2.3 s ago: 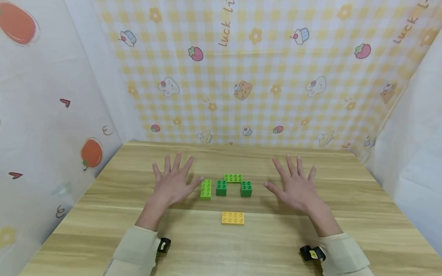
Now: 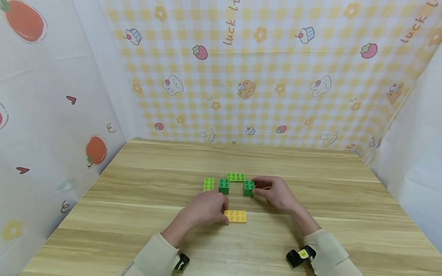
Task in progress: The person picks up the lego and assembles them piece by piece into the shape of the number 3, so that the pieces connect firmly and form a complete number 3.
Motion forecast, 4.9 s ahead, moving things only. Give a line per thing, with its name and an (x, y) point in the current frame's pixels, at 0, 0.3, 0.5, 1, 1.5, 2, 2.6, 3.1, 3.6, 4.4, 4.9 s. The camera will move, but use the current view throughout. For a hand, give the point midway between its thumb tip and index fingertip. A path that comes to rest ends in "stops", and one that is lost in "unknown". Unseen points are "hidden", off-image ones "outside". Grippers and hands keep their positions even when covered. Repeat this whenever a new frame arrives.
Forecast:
dark green square lego brick: (249, 188) (249, 186) (250, 186) (249, 186) (248, 187) (246, 194) (245, 197) (244, 201) (243, 205) (241, 208) (241, 208)
right hand: (250, 186) (251, 185) (252, 185) (251, 186) (250, 187) (249, 194) (247, 197) (246, 200) (244, 204) (243, 208) (243, 209)

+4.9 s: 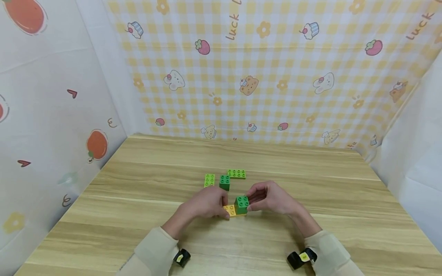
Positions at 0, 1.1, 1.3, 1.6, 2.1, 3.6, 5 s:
left hand: (224, 216) (224, 215) (224, 215) (225, 214) (225, 215) (208, 185) (203, 189)

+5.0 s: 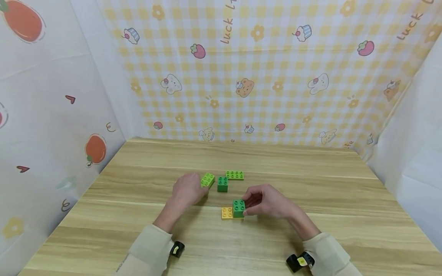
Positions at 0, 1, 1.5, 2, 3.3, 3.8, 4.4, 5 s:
lime green long lego brick: (207, 182) (209, 174) (213, 177) (219, 182) (230, 200) (233, 202) stops
left hand: (201, 191) (200, 180) (204, 182) (209, 187) (219, 204) (222, 205) stops

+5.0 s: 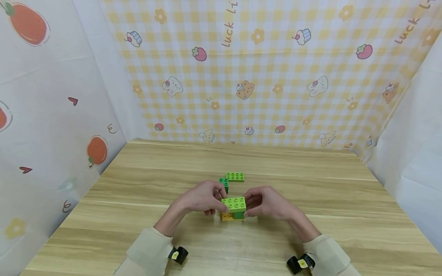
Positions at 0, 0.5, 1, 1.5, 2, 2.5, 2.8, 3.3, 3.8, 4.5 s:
left hand: (223, 209) (223, 209) (223, 209) (223, 209) (223, 209) (223, 209) (224, 208) (224, 208) (224, 203) (219, 182)

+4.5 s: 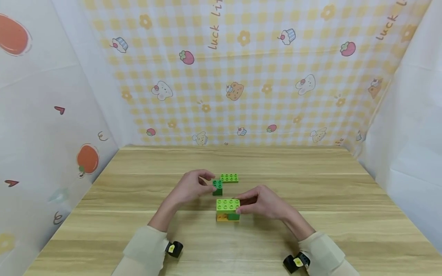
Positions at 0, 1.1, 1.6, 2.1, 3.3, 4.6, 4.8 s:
dark green square lego brick: (218, 187) (218, 187) (218, 187) (219, 185) (228, 193) (232, 198) (232, 198)
left hand: (212, 184) (215, 186) (215, 186) (216, 184) (225, 194) (229, 198) (230, 199)

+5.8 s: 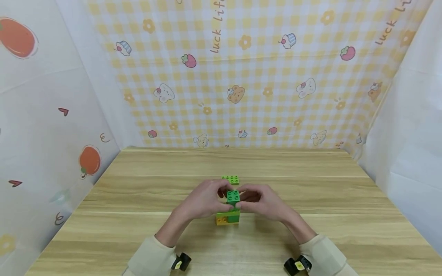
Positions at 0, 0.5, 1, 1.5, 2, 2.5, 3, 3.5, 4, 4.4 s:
lime green long lego brick: (227, 214) (227, 214) (225, 208) stops
left hand: (232, 203) (232, 204) (229, 206) (228, 207) (228, 208) (227, 209) (227, 209) (230, 207) (230, 204) (221, 190)

